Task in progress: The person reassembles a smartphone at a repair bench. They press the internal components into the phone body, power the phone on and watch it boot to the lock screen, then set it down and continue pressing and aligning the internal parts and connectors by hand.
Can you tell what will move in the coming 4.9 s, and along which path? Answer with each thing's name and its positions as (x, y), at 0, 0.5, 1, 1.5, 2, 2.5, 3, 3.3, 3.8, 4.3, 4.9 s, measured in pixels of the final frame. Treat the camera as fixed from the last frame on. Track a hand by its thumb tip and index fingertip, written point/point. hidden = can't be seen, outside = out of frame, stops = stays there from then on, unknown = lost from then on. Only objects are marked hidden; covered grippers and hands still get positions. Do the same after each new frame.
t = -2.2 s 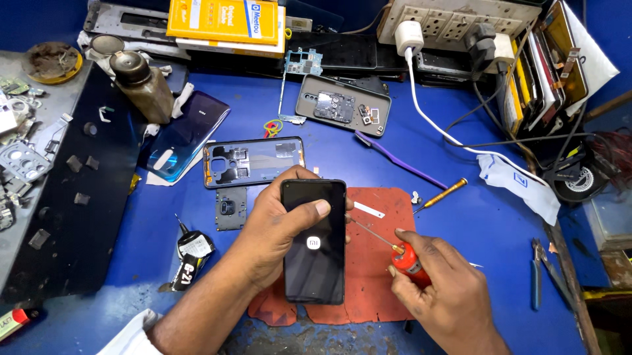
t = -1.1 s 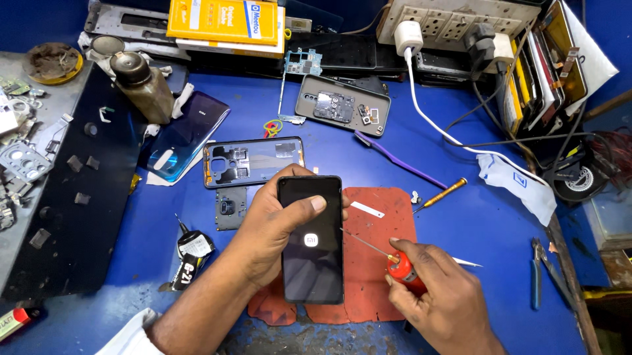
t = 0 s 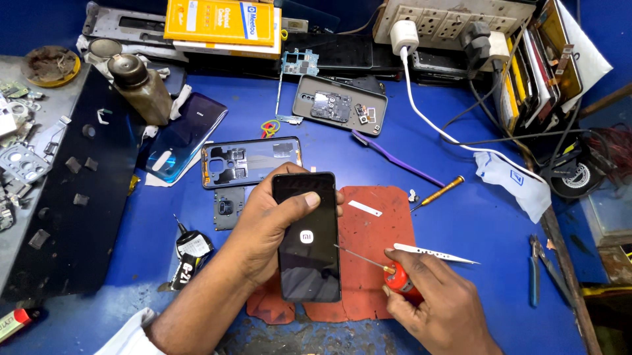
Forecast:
black smartphone: (307, 237) (300, 220) (302, 205) (299, 206) (296, 206) (296, 207) (297, 207) (296, 206) (294, 204) (292, 203) (289, 202)
red needle-tipped glue remover tool: (405, 285) (371, 293) (374, 265) (383, 260) (381, 262) (381, 263) (380, 263) (381, 263) (381, 266) stops
left hand: (317, 200)/(312, 185) (293, 181)/(286, 171) (319, 205)/(331, 176) (321, 212)/(320, 181) (317, 211)/(318, 181) (319, 212)/(316, 180) (320, 214)/(313, 178) (319, 214)/(316, 179) (317, 210)/(318, 183) (316, 209)/(316, 180) (311, 206)/(315, 180)
right hand: (392, 292)/(395, 252) (359, 296)/(347, 261) (357, 270)/(352, 232) (364, 263)/(374, 226) (362, 266)/(372, 228) (362, 266)/(372, 229) (361, 266)/(372, 228) (362, 268)/(373, 229) (364, 270)/(373, 233) stops

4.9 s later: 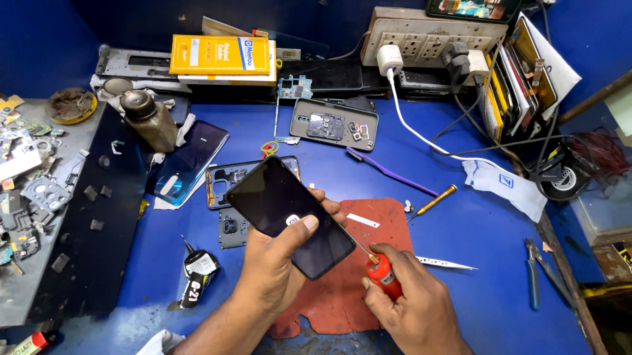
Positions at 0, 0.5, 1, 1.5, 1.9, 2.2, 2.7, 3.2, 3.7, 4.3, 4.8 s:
black smartphone: (290, 218) (293, 218) (282, 219) (279, 207) (282, 207) (284, 207) (283, 207) (280, 205) stops
red needle-tipped glue remover tool: (387, 279) (382, 282) (374, 283) (383, 271) (384, 272) (385, 273) (386, 276) (387, 278) (388, 278) stops
left hand: (312, 221)/(314, 196) (315, 220)/(317, 194) (317, 233)/(324, 204) (320, 225)/(317, 202) (323, 226)/(319, 200) (324, 228)/(315, 198) (323, 227)/(315, 200) (319, 225)/(317, 201) stops
right hand: (368, 283)/(377, 246) (366, 287)/(362, 255) (358, 271)/(351, 249) (363, 275)/(372, 243) (364, 275)/(373, 244) (367, 276)/(374, 245) (367, 279)/(375, 248) (367, 281)/(376, 249) (368, 283)/(377, 249) stops

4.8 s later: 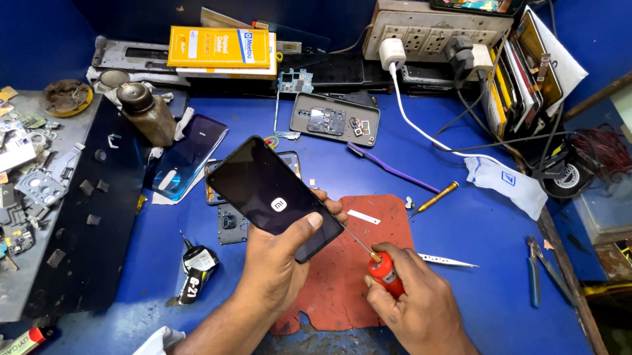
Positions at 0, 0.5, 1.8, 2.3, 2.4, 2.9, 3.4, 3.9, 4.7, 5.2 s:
black smartphone: (275, 199) (279, 200) (286, 206) (289, 207) (290, 207) (295, 210) (294, 209) (292, 207) (279, 204) (278, 203)
red needle-tipped glue remover tool: (390, 278) (394, 278) (385, 274) (385, 273) (384, 273) (380, 268) (380, 267) (387, 265) (412, 284) (408, 284)
left hand: (318, 218)/(315, 196) (320, 220)/(317, 195) (326, 227)/(322, 199) (328, 228)/(327, 202) (327, 229)/(321, 198) (331, 233)/(334, 208) (330, 231)/(334, 208) (330, 229)/(334, 203) (326, 228)/(321, 192) (323, 230)/(321, 193)
right hand: (370, 282)/(380, 248) (376, 281)/(383, 247) (366, 278)/(375, 247) (365, 277)/(375, 245) (366, 275)/(376, 243) (363, 271)/(368, 236) (360, 268)/(368, 233) (364, 265)/(376, 234) (393, 286)/(400, 249) (390, 287)/(396, 250)

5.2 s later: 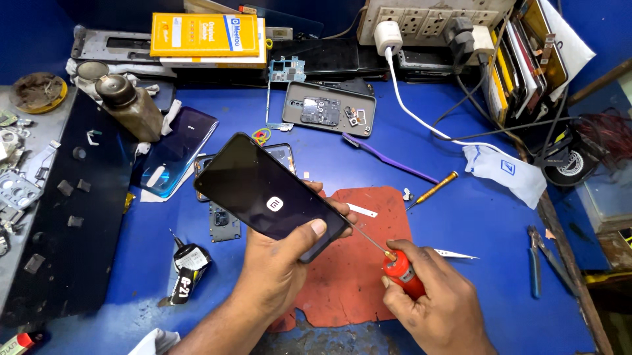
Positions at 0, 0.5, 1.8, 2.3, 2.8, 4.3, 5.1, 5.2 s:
black smartphone: (272, 198) (270, 199) (282, 198) (302, 208) (306, 210) (315, 216) stops
red needle-tipped glue remover tool: (407, 277) (406, 278) (417, 270) (419, 273) stops
left hand: (318, 225)/(316, 187) (319, 226)/(317, 187) (325, 225)/(321, 187) (315, 249)/(335, 210) (318, 253)/(339, 216) (321, 264)/(345, 226) stops
right hand: (388, 281)/(394, 243) (389, 283)/(394, 240) (396, 274)/(402, 237) (404, 280)/(402, 244) (410, 285)/(403, 248) stops

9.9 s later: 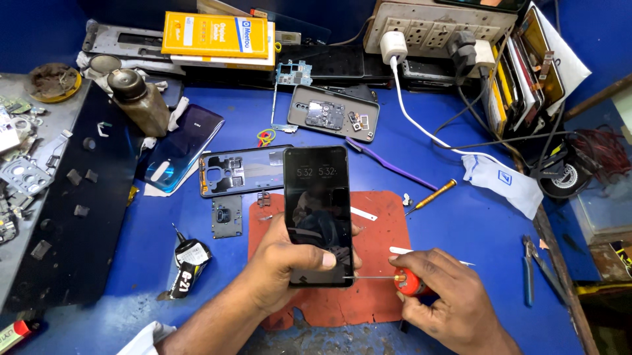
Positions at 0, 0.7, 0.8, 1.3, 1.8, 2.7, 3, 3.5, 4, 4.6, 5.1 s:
black smartphone: (318, 216) (320, 218) (319, 217) (310, 208) (313, 198) (325, 209) (325, 206) (324, 205) (334, 213) (322, 203) (324, 205)
red needle-tipped glue remover tool: (417, 284) (417, 285) (417, 285) (421, 290) (483, 236) (502, 232) stops
left hand: (323, 262)/(350, 226) (323, 263)/(348, 227) (324, 262)/(348, 226) (319, 250)/(340, 215) (336, 234)/(348, 187) (284, 193)/(335, 189) (283, 192)/(331, 186) (283, 187)/(346, 196) (295, 195)/(350, 204) (277, 187)/(343, 186) (280, 191)/(340, 186)
right hand: (409, 295)/(399, 259) (411, 297)/(400, 260) (411, 298)/(400, 261) (412, 299)/(405, 263) (462, 233)/(476, 201) (328, 278)/(330, 223) (331, 281)/(325, 233) (364, 241)/(371, 205) (349, 257)/(348, 211) (359, 255)/(344, 238) (339, 268)/(317, 248)

